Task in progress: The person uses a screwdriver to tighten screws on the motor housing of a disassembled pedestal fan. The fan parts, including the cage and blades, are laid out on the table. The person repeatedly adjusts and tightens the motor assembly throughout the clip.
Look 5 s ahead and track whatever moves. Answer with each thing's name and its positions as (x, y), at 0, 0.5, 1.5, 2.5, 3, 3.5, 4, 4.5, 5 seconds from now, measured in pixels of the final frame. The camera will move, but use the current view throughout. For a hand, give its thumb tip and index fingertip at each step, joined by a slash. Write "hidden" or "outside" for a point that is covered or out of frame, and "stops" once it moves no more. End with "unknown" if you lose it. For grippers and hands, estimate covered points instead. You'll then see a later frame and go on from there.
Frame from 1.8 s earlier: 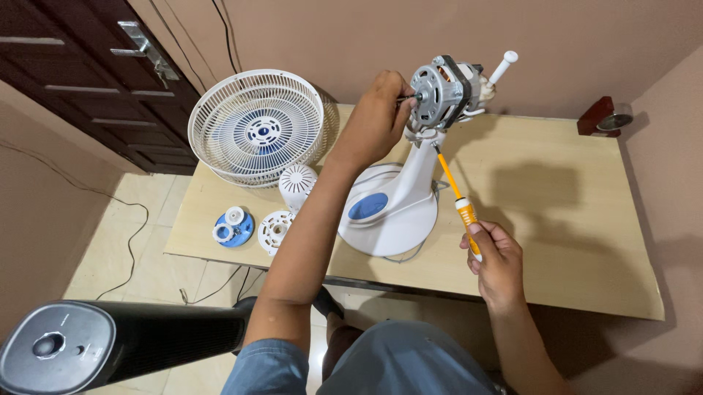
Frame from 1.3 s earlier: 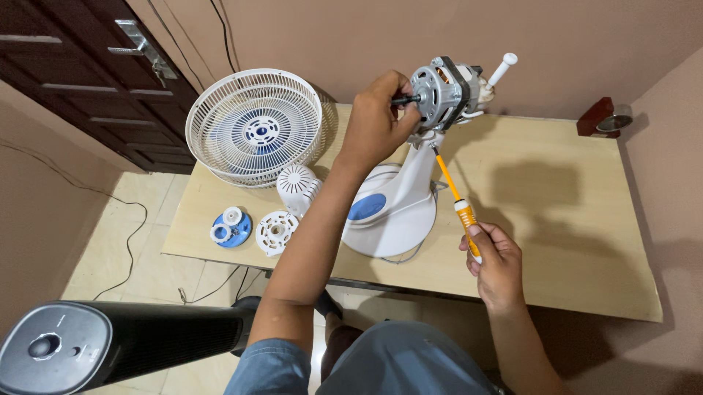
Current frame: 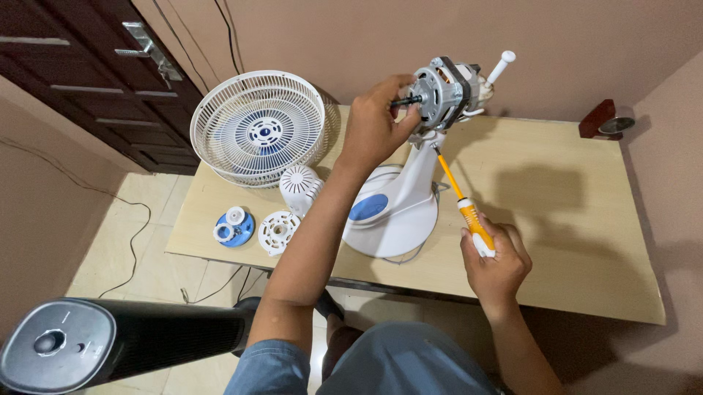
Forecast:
left hand: (414, 109)/(412, 83) (416, 108)/(412, 88) (414, 107)/(414, 96) (416, 107)/(410, 96) (414, 111)/(411, 96) (416, 113)/(414, 98) (418, 115)/(414, 98) (415, 107)/(413, 88) (415, 105)/(414, 96)
right hand: (465, 230)/(482, 214) (467, 228)/(483, 216) (468, 227)/(484, 215) (473, 227)/(479, 215) (480, 225)/(479, 215) stops

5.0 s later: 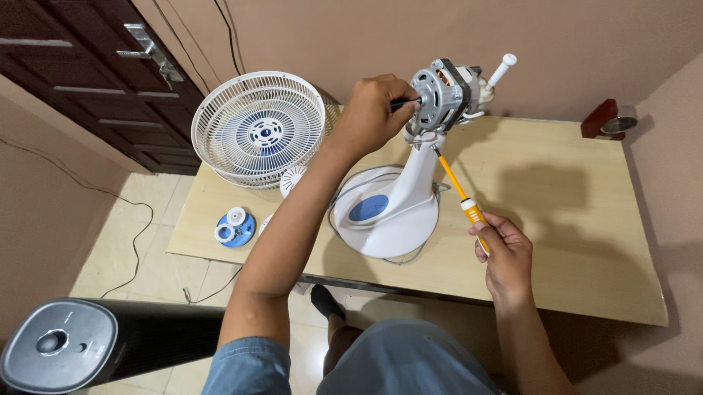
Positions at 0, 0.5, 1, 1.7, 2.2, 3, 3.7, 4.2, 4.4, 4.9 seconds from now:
left hand: (414, 106)/(413, 98) (404, 68)/(410, 72) (417, 106)/(425, 69) (415, 101)/(417, 75) (380, 93)/(383, 77) (472, 206)/(470, 207) (452, 189)/(452, 185) (430, 160)/(436, 159) (434, 167)/(435, 161) (392, 130)/(411, 136)
right hand: (479, 223)/(478, 216) (479, 224)/(478, 216) (479, 224)/(478, 217) (475, 226)/(479, 215) (476, 226)/(487, 212) (490, 229)/(490, 216) (472, 237)/(487, 227) (475, 233)/(470, 224) (486, 227)/(452, 229) (476, 226)/(454, 225)

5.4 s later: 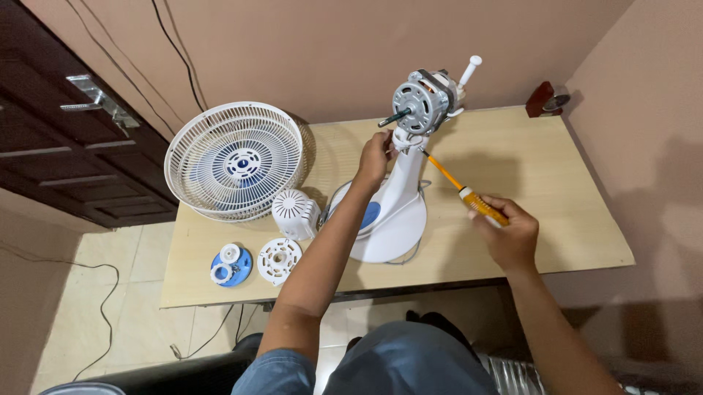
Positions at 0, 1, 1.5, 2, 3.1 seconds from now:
left hand: (383, 131)/(399, 135) (383, 138)/(401, 137) (379, 140)/(397, 137) (378, 142)/(393, 137) (379, 148)/(398, 137)
right hand: (486, 206)/(490, 192) (481, 205)/(481, 193) (487, 207)/(464, 212) (479, 210)/(483, 198) (477, 220)/(488, 203)

